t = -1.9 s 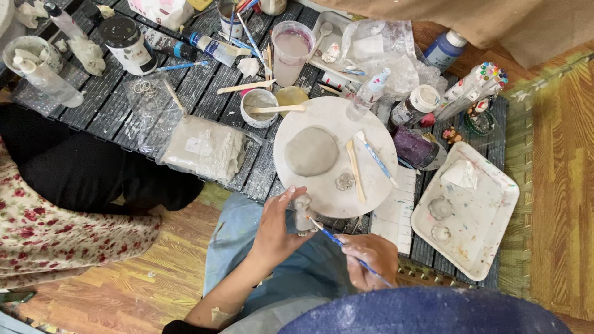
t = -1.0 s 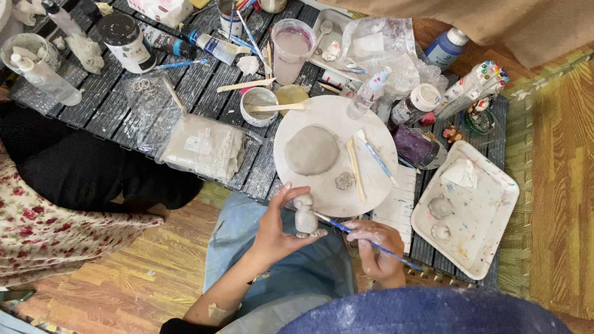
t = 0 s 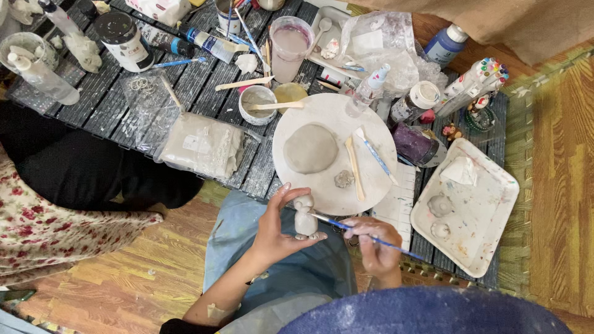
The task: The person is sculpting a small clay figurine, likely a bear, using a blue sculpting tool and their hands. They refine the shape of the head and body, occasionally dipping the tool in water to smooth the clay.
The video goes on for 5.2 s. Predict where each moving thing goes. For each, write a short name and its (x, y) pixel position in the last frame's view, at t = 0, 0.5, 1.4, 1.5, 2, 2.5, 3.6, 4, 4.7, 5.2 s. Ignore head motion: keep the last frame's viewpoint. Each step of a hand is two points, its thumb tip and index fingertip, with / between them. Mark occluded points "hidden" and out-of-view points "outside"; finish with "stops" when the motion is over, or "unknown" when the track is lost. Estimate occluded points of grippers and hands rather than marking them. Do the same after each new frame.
thin blue paintbrush: (366, 236) (374, 226) (385, 224) (376, 230) (359, 244) (383, 225) (373, 239) (379, 235) (352, 223) (353, 243)
left hand: (324, 237)/(287, 184) (322, 235)/(295, 188) (323, 233)/(301, 190) (322, 232)/(301, 189) (314, 231)/(299, 187) (322, 233)/(289, 181) (319, 228)/(294, 189) (324, 232)/(291, 183) (320, 226)/(284, 178) (314, 222)/(288, 187)
right hand: (362, 232)/(357, 230) (376, 225)/(371, 221) (376, 216)/(370, 216) (368, 225)/(365, 224) (346, 236)/(345, 229) (385, 219)/(378, 218) (371, 233)/(367, 230) (384, 232)/(380, 226) (353, 228)/(346, 222) (352, 239)/(341, 236)

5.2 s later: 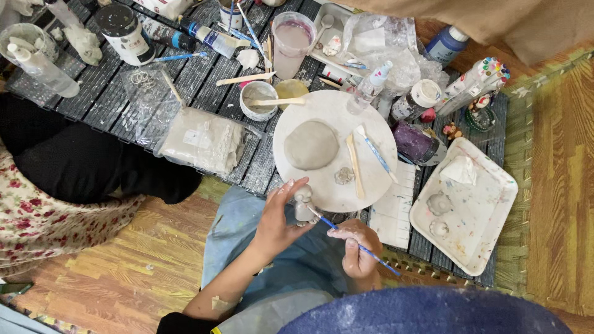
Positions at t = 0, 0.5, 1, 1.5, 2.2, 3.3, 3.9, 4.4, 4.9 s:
small gray clay figurine: (304, 206) (306, 205) (305, 205) (273, 189) (269, 190) (270, 192) (285, 203) (309, 212) (311, 212)
thin blue paintbrush: (354, 240) (361, 241) (354, 240) (359, 160) (309, 64) (317, 76) (371, 202) (362, 236) (367, 233)
left hand: (315, 220)/(290, 184) (313, 221)/(296, 185) (312, 217)/(298, 184) (288, 202)/(248, 163) (290, 201)/(244, 163) (290, 204)/(245, 165) (304, 219)/(264, 174) (317, 226)/(301, 186) (318, 223)/(310, 189)
right hand: (352, 237)/(341, 234) (359, 236)/(352, 233) (348, 232)/(344, 230) (365, 164)/(365, 162) (299, 68)/(303, 67) (313, 71)/(313, 71) (380, 197)/(377, 196) (347, 228)/(353, 225) (352, 225)/(355, 221)

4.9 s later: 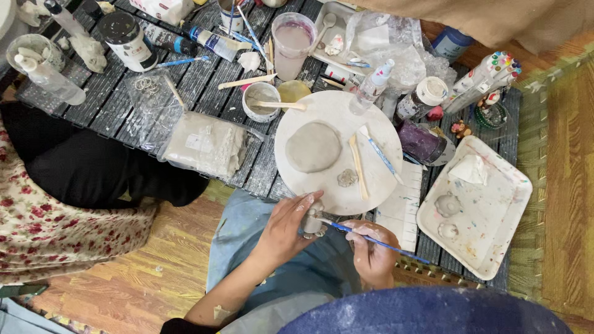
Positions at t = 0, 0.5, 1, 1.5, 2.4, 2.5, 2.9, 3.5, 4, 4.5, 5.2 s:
thin blue paintbrush: (372, 240) (385, 238) (366, 253) (362, 253) (378, 222) (378, 222) (388, 225) (389, 228) (386, 228) (394, 220) (377, 238)
left hand: (322, 230)/(311, 196) (323, 231)/(310, 196) (322, 230)/(309, 195) (320, 230)/(309, 195) (324, 228)/(309, 196) (323, 229)/(310, 196) (324, 229)/(303, 194) (330, 245)/(299, 187) (327, 239)/(308, 191) (330, 242)/(307, 190) (327, 236)/(304, 189)
right hand: (356, 231)/(360, 228) (372, 231)/(378, 227) (353, 241)/(357, 237) (344, 239)/(350, 236) (364, 218)/(369, 212) (366, 217)/(369, 211) (382, 219)/(383, 218) (376, 222)/(375, 220) (371, 217)/(371, 214) (381, 215)/(381, 212) (366, 232)/(360, 229)

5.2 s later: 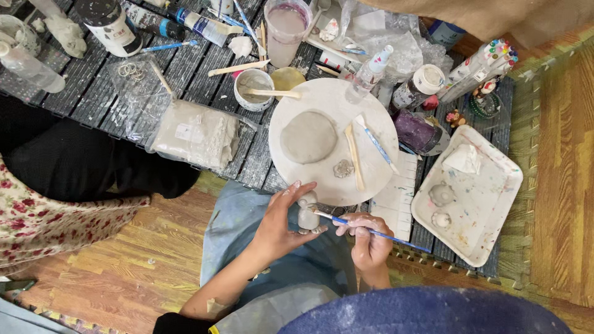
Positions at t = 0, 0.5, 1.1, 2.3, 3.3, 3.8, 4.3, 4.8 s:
small gray clay figurine: (308, 212) (308, 213) (305, 205) (317, 207) stops
thin blue paintbrush: (372, 231) (371, 229) (351, 216) (346, 219) (347, 232) (375, 234) (382, 226) (355, 245)
left hand: (322, 230)/(299, 183) (323, 232)/(296, 181) (322, 222)/(289, 173) (323, 222)/(313, 183) (328, 225)/(311, 181) (334, 225)/(310, 177) (332, 226)/(311, 181) (328, 227)/(311, 183)
right hand: (361, 225)/(355, 222) (364, 226)/(356, 222) (342, 221)/(340, 218) (324, 215)/(335, 216) (326, 226)/(335, 226) (364, 226)/(358, 226) (369, 216)/(364, 215) (341, 226)/(342, 224)

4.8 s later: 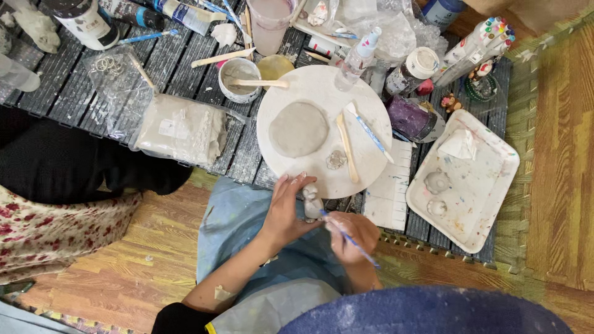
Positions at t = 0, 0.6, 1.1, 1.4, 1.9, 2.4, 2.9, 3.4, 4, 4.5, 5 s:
small gray clay figurine: (313, 203) (312, 205) (315, 206) (314, 204) (311, 205) (314, 223) (314, 222) stops
thin blue paintbrush: (349, 238) (362, 229) (368, 231) (356, 229) (382, 219) (382, 210) (386, 219) (385, 221) (382, 230) (397, 228) (380, 235)
left hand: (322, 220)/(303, 176) (323, 220)/(303, 176) (327, 221)/(306, 177) (326, 221)/(306, 178) (329, 224)/(294, 174) (328, 248)/(297, 187) (329, 247)/(299, 189) (332, 244)/(303, 192) (332, 244)/(300, 191) (333, 240)/(299, 188) (333, 238)/(309, 191)
right hand: (335, 219)/(335, 218) (350, 219)/(345, 219) (353, 217)/(347, 218) (343, 219)/(338, 219) (380, 215)/(370, 214) (378, 206)/(368, 207) (379, 216)/(369, 217) (376, 216)/(369, 213) (373, 224)/(366, 222) (391, 222)/(383, 220) (370, 226)/(362, 222)

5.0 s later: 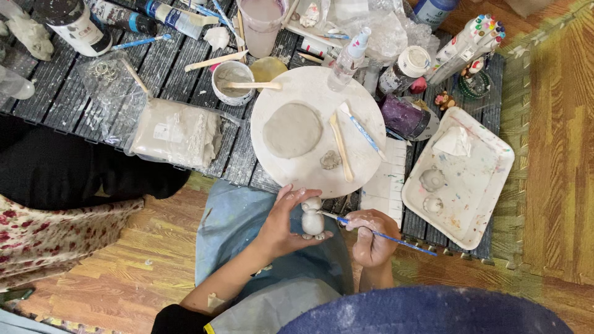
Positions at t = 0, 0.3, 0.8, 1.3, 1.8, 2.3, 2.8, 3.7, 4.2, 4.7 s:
small gray clay figurine: (313, 218) (312, 218) (310, 218) (295, 213) (268, 209) (267, 210) (282, 215) (282, 214) (281, 211) (282, 208)
thin blue paintbrush: (376, 233) (392, 236) (370, 221) (365, 228) (365, 217) (357, 234) (355, 228) (362, 223) (345, 246) (315, 255)
left hand: (329, 238)/(304, 191) (328, 237)/(303, 190) (326, 237)/(300, 190) (314, 230)/(276, 187) (295, 226)/(231, 178) (295, 225)/(233, 181) (302, 229)/(264, 192) (303, 227)/(266, 192) (299, 225)/(264, 189) (297, 225)/(268, 184)
right hand: (365, 224)/(358, 221) (381, 229)/(371, 222) (374, 215)/(366, 216) (358, 221)/(351, 219) (360, 215)/(353, 210) (339, 224)/(335, 219) (342, 220)/(337, 214) (350, 216)/(344, 211) (329, 228)/(324, 227) (306, 239)/(301, 239)

